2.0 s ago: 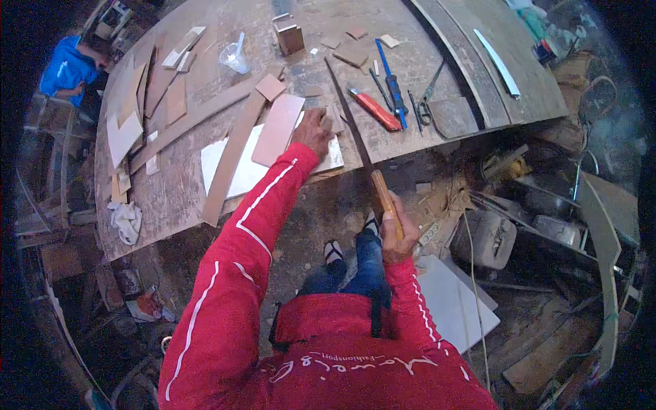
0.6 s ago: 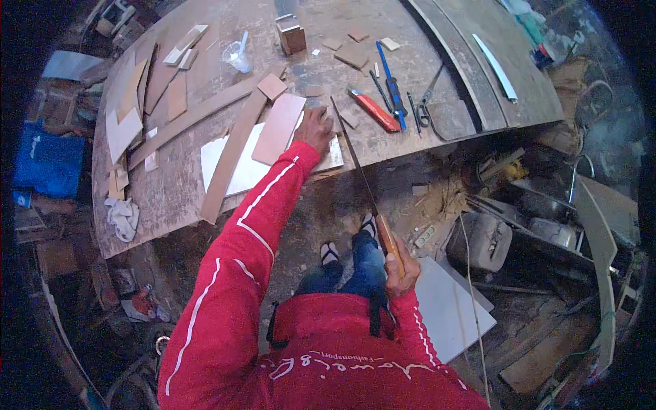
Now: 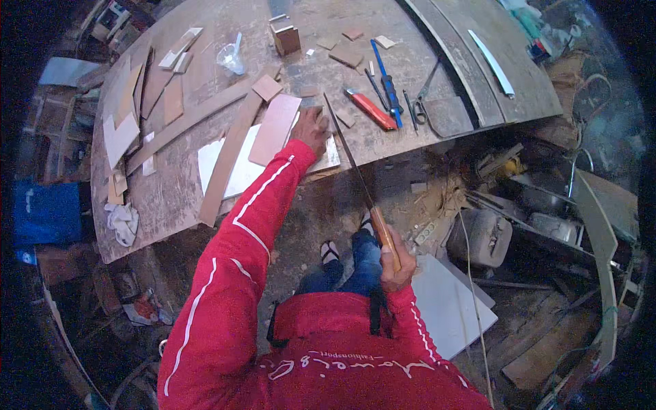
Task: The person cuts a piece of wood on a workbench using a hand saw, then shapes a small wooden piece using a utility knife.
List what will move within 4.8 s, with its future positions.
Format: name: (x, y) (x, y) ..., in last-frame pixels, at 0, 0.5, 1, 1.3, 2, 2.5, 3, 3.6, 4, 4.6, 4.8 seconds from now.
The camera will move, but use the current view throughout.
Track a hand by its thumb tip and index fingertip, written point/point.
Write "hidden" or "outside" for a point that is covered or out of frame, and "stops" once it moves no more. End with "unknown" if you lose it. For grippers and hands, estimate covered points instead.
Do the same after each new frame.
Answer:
hand saw with wooden handle: (366, 191) (351, 158) (357, 175) (354, 170) (349, 160) (357, 188) (351, 166) (352, 179) (358, 190) (349, 152) (345, 153)
right hand: (386, 247)/(392, 225) (368, 205)/(372, 185) (373, 222)/(378, 201) (372, 218)/(375, 197) (370, 212)/(374, 194) (374, 233)/(377, 215) (375, 217)/(375, 197) (372, 224)/(373, 203) (376, 235)/(379, 217) (368, 199)/(373, 180) (362, 198)/(369, 179)

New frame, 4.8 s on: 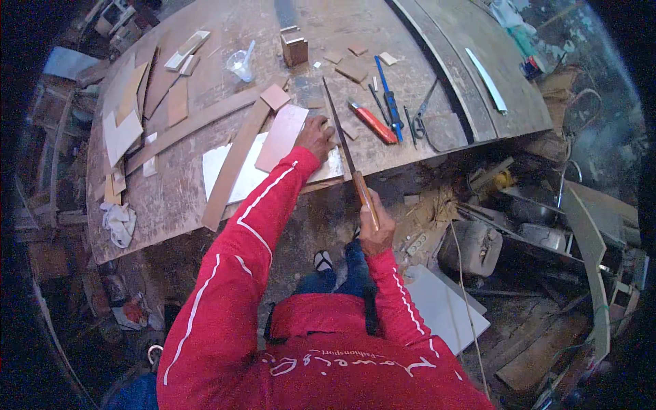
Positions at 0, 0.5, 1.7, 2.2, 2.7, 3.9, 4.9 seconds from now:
hand saw with wooden handle: (351, 163) (353, 180) (354, 166) (354, 166) (358, 203) (362, 208) (354, 166)
right hand: (366, 206)/(372, 188) (371, 230)/(375, 210) (373, 216)/(374, 199) (372, 215)/(375, 198) (375, 244)/(376, 225) (378, 252)/(380, 234) (370, 220)/(370, 202)

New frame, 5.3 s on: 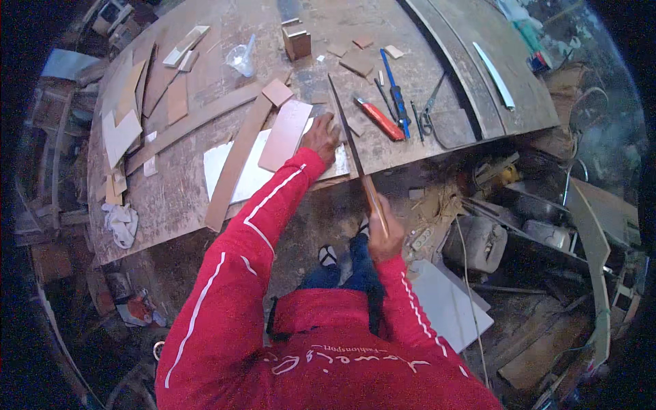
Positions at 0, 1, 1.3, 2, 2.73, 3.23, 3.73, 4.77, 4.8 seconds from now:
hand saw with wooden handle: (359, 165) (364, 182) (356, 162) (355, 167) (357, 165) (364, 190) (360, 182) (369, 192) (369, 201)
right hand: (380, 222)/(380, 207) (381, 229)/(383, 210) (372, 206)/(376, 188) (370, 217)/(376, 197) (372, 214)/(379, 195) (379, 246)/(383, 227) (373, 236)/(379, 216) (387, 245)/(391, 227) (388, 254)/(391, 235)

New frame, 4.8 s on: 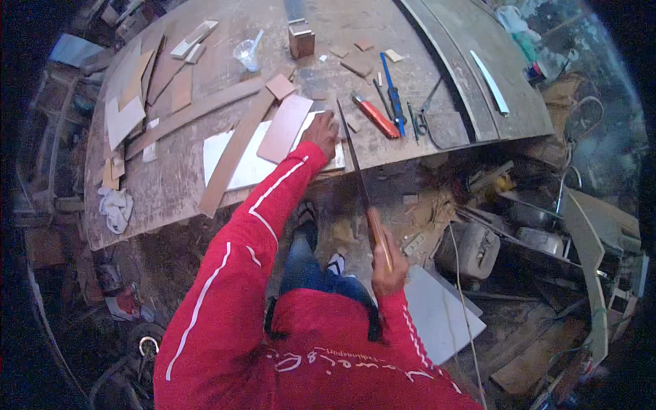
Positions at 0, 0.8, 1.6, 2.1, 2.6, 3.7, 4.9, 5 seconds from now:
hand saw with wooden handle: (365, 193) (365, 184) (368, 178) (389, 216) (367, 193) (365, 199) (358, 169) (359, 173)
right hand: (381, 246)/(385, 228) (384, 240)/(384, 221) (381, 231)/(388, 213) (401, 274)/(406, 256) (384, 244)/(389, 227) (379, 249)/(385, 231) (374, 220)/(379, 203) (374, 223)/(379, 205)

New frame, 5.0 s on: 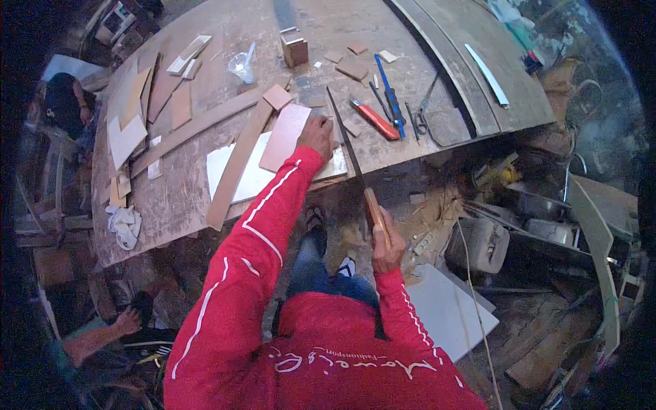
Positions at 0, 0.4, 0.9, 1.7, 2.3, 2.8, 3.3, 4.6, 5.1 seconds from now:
hand saw with wooden handle: (360, 177) (363, 186) (376, 189) (363, 199) (362, 197) (360, 180) (362, 199) (367, 208) (361, 188)
left hand: (335, 143)/(332, 123) (332, 146)/(327, 123) (338, 145)/(328, 128) (327, 124)/(323, 120) stops
right hand: (378, 226)/(382, 208) (382, 238)/(386, 218) (388, 244)/(394, 225) (380, 256)/(387, 234) (380, 254)/(386, 234) (377, 236)/(381, 218) (379, 249)/(383, 228) (384, 257)/(386, 237) (382, 244)/(384, 224)

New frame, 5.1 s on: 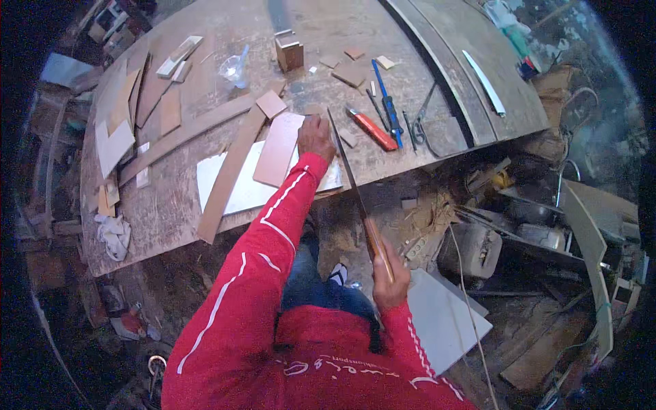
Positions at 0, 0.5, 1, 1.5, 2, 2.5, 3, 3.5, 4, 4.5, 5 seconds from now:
hand saw with wooden handle: (361, 202) (361, 197) (368, 223) (369, 227) (364, 213) (361, 198) (362, 207) (367, 223) (368, 233) (367, 233) (365, 215)
right hand: (382, 259)/(384, 239) (383, 263)/(385, 243) (388, 274)/(388, 253) (387, 271)/(388, 252) (383, 266)/(388, 246) (384, 267)/(387, 246) (382, 267)/(385, 249) (388, 279)/(390, 258) (386, 280)/(389, 260) (383, 275)/(385, 255) (384, 271)/(386, 251)

